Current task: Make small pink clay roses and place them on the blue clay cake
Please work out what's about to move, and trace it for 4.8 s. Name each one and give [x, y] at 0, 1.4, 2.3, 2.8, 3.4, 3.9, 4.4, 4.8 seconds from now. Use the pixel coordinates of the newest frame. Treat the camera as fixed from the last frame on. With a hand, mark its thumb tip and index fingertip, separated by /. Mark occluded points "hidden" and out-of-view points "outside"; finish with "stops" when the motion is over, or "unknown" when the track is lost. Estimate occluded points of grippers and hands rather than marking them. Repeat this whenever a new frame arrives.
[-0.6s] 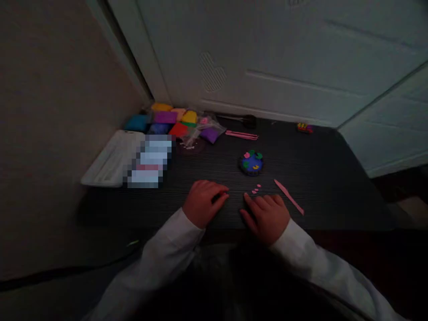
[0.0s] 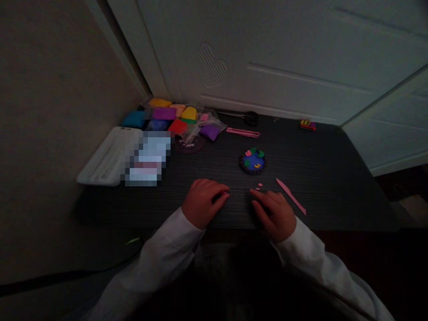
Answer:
small pink clay lump: hidden [228, 193] [228, 192] [228, 192] [227, 192] [228, 193] [228, 195] [242, 210]
left hand: [229, 196]/[229, 191] [229, 197]/[229, 192] [229, 196]/[229, 191] [229, 197]/[229, 191] [229, 197]/[229, 190] [228, 197]/[229, 191] [230, 200]/[229, 190] [243, 213]/[237, 200]
right hand: [255, 205]/[250, 192] [259, 203]/[254, 200] [267, 209]/[256, 200] [265, 210]/[256, 201] [268, 210]/[256, 201] [259, 200]/[254, 197] [266, 203]/[262, 198] [248, 218]/[243, 207]

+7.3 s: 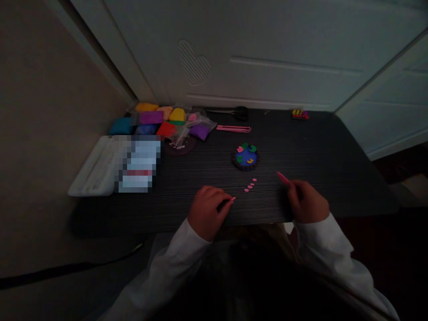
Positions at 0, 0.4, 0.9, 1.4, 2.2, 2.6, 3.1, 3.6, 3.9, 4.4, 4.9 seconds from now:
pink plastic sculpting knife: [288, 182] [245, 204] [245, 204] [242, 200] [279, 182] [284, 189] [284, 189] [284, 189] [284, 189] [284, 189] [280, 180]
small pink clay lump: [233, 199] [233, 199] [233, 198] [233, 197] [227, 193] [229, 198] [228, 196] [227, 195] [226, 195] [225, 194] [223, 193]
left hand: [234, 202]/[233, 200] [233, 203]/[233, 199] [234, 204]/[234, 200] [234, 203]/[234, 200] [227, 199]/[232, 190] [229, 201]/[228, 197] [226, 200]/[225, 197] [227, 200]/[225, 195] stops
right hand: [287, 189]/[286, 185] [250, 211]/[247, 207] [249, 212]/[244, 206] [246, 209]/[242, 205] [284, 192]/[281, 182] [242, 204]/[238, 195] [242, 218]/[238, 200] [243, 226]/[240, 202] [234, 218]/[233, 195] [258, 207]/[255, 190] [282, 187]/[282, 183]

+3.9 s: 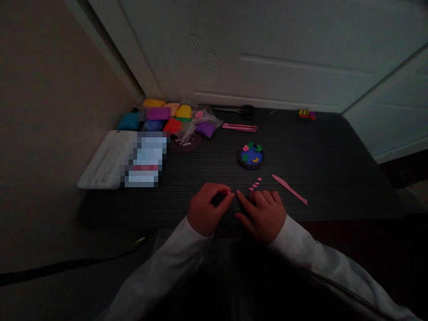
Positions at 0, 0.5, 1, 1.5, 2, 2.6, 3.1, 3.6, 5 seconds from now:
pink plastic sculpting knife: [290, 189] [290, 189] [285, 180] [251, 201] [249, 202] [252, 206] [291, 181] [296, 189] [299, 170]
pink clay petal: hidden [244, 200] [244, 200] [244, 200] [244, 200] [243, 197] [243, 197] [242, 195] [279, 183]
right hand: [239, 216]/[238, 193] [263, 206]/[260, 189] [287, 187]/[287, 184] [256, 212]/[249, 202] [256, 215]/[247, 204] [256, 220]/[248, 207] [290, 194]/[291, 183] [246, 202]/[243, 195] [280, 184]/[285, 183]

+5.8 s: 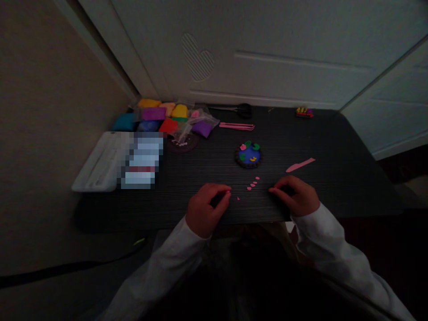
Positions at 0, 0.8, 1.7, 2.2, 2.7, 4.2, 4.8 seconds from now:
pink clay petal: [270, 190] [260, 197] hidden hidden [262, 193] hidden [261, 190]
right hand: [272, 191]/[276, 189] [262, 198]/[265, 197] [265, 216]/[260, 196] [263, 216]/[258, 197] [264, 213]/[262, 192] [264, 210]/[259, 192] [267, 209]/[262, 190]

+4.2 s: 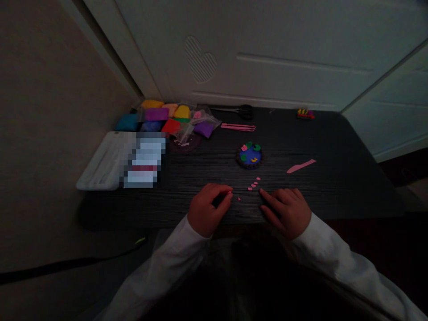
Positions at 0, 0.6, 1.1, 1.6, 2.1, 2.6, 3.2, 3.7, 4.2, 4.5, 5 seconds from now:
right hand: [263, 210]/[259, 192] [266, 209]/[262, 190] [270, 206]/[261, 192] [268, 207]/[261, 192] [265, 206]/[259, 193] [271, 203]/[262, 192] [265, 196]/[261, 192] [275, 202]/[262, 192] [271, 204]/[261, 193] [272, 204]/[261, 194] [268, 196]/[265, 193]

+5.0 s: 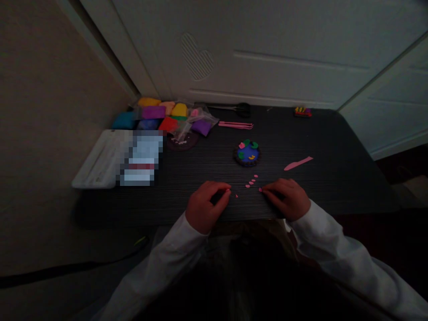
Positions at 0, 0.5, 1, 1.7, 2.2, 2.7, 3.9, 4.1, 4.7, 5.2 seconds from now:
tiny pink clay bit: [237, 195] [237, 195] hidden hidden hidden hidden hidden [261, 198] [253, 197] hidden
right hand: [266, 193]/[263, 190] [248, 204]/[245, 195] [250, 197]/[245, 195] [271, 185]/[275, 188] [271, 185]/[275, 188] [270, 186]/[273, 188] [268, 206]/[261, 192] [266, 203]/[262, 197] [256, 201]/[253, 195] [252, 212]/[248, 196]

